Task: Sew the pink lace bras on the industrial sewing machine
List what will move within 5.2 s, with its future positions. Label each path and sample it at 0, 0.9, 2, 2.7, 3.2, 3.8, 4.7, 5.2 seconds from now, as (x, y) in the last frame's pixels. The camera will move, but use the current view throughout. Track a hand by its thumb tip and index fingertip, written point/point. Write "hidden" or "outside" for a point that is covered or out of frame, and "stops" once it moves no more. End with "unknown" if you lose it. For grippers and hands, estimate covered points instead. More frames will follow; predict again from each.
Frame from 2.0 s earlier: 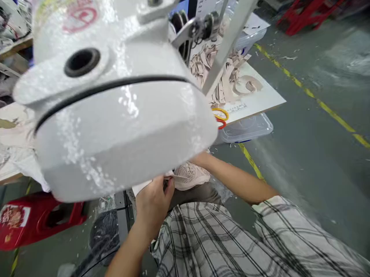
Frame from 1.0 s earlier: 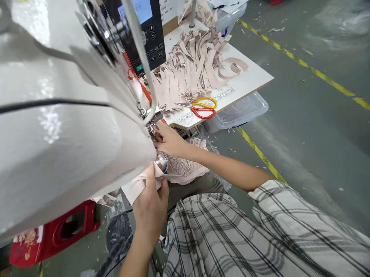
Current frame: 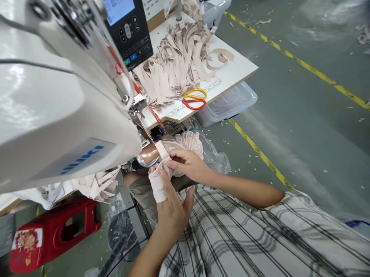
pink lace bra: (179, 152) (173, 162) (171, 164) (163, 175) (167, 170) (161, 174) (158, 176) (155, 176)
red and yellow scissors: (191, 99) (191, 99) (191, 99) (191, 112) (183, 181) (186, 183) (188, 174) (199, 103)
left hand: (189, 188)/(165, 173) (158, 175)/(161, 185) (155, 176)/(163, 185) (142, 182)/(150, 189) (148, 179)/(156, 186) (142, 183)/(148, 188) (142, 182)/(146, 190) (150, 185)/(156, 193)
right hand: (166, 162)/(165, 164) (165, 173)/(159, 172) (161, 177)/(161, 178) (192, 115)/(191, 106) (187, 186)/(178, 178) (189, 194)/(177, 181) (183, 182)/(176, 174) (163, 185)/(159, 182)

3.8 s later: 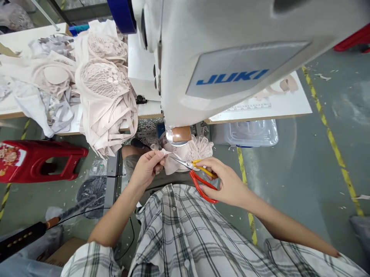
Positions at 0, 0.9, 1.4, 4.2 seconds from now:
pink lace bra: (186, 153) (181, 153) (180, 151) (198, 145)
red and yellow scissors: (198, 174) (200, 168) (255, 101) (255, 101)
left hand: (165, 152)/(164, 160) (164, 151)/(162, 161) (174, 156)/(174, 167) (183, 149)/(178, 128)
right hand: (201, 183)/(195, 167) (200, 170)/(194, 161) (182, 163)/(177, 160) unknown

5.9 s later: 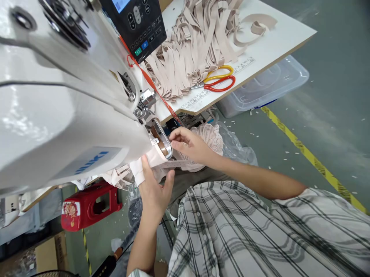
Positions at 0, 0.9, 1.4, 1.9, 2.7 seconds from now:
pink lace bra: (188, 152) (202, 153) (191, 161) (186, 164) (183, 166)
left hand: (171, 172)/(144, 154) (179, 192)/(179, 178) (176, 193)/(180, 199) (172, 196)/(176, 207) (173, 195)/(176, 203)
right hand: (170, 144)/(171, 141) (184, 168)/(181, 168) (189, 186)/(194, 189) (187, 191)/(190, 194) (183, 190)/(179, 187)

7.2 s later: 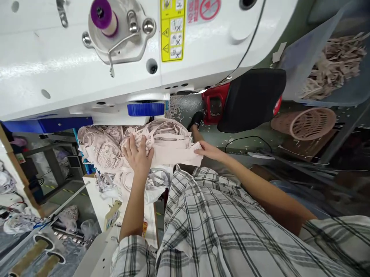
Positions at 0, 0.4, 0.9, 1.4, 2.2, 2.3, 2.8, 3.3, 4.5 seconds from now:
left hand: (153, 147)/(144, 137) (153, 149)/(148, 141) (154, 150)/(150, 142) (161, 156)/(151, 145) (183, 138)/(179, 138) (182, 136)/(178, 137) (183, 137)/(180, 136) (179, 161)/(176, 165) (152, 164)/(153, 157)
right hand: (193, 151)/(193, 148) (190, 144)/(189, 144) (190, 143)/(186, 139) (191, 150)/(191, 143) (192, 150)/(191, 149) (193, 149)/(193, 149) (185, 152)/(186, 144) (193, 151)/(192, 152) (191, 149)/(193, 145)

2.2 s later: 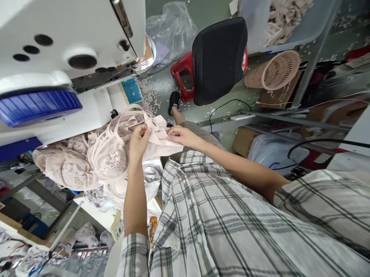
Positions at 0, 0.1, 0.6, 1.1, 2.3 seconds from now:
left hand: (151, 129)/(148, 131) (149, 127)/(146, 130) (149, 128)/(147, 128) (150, 158)/(148, 164) (121, 172)/(123, 162)
right hand: (167, 138)/(168, 137) (167, 137)/(169, 136) (159, 144)/(158, 135) (167, 139)/(165, 141) (165, 138)/(166, 132)

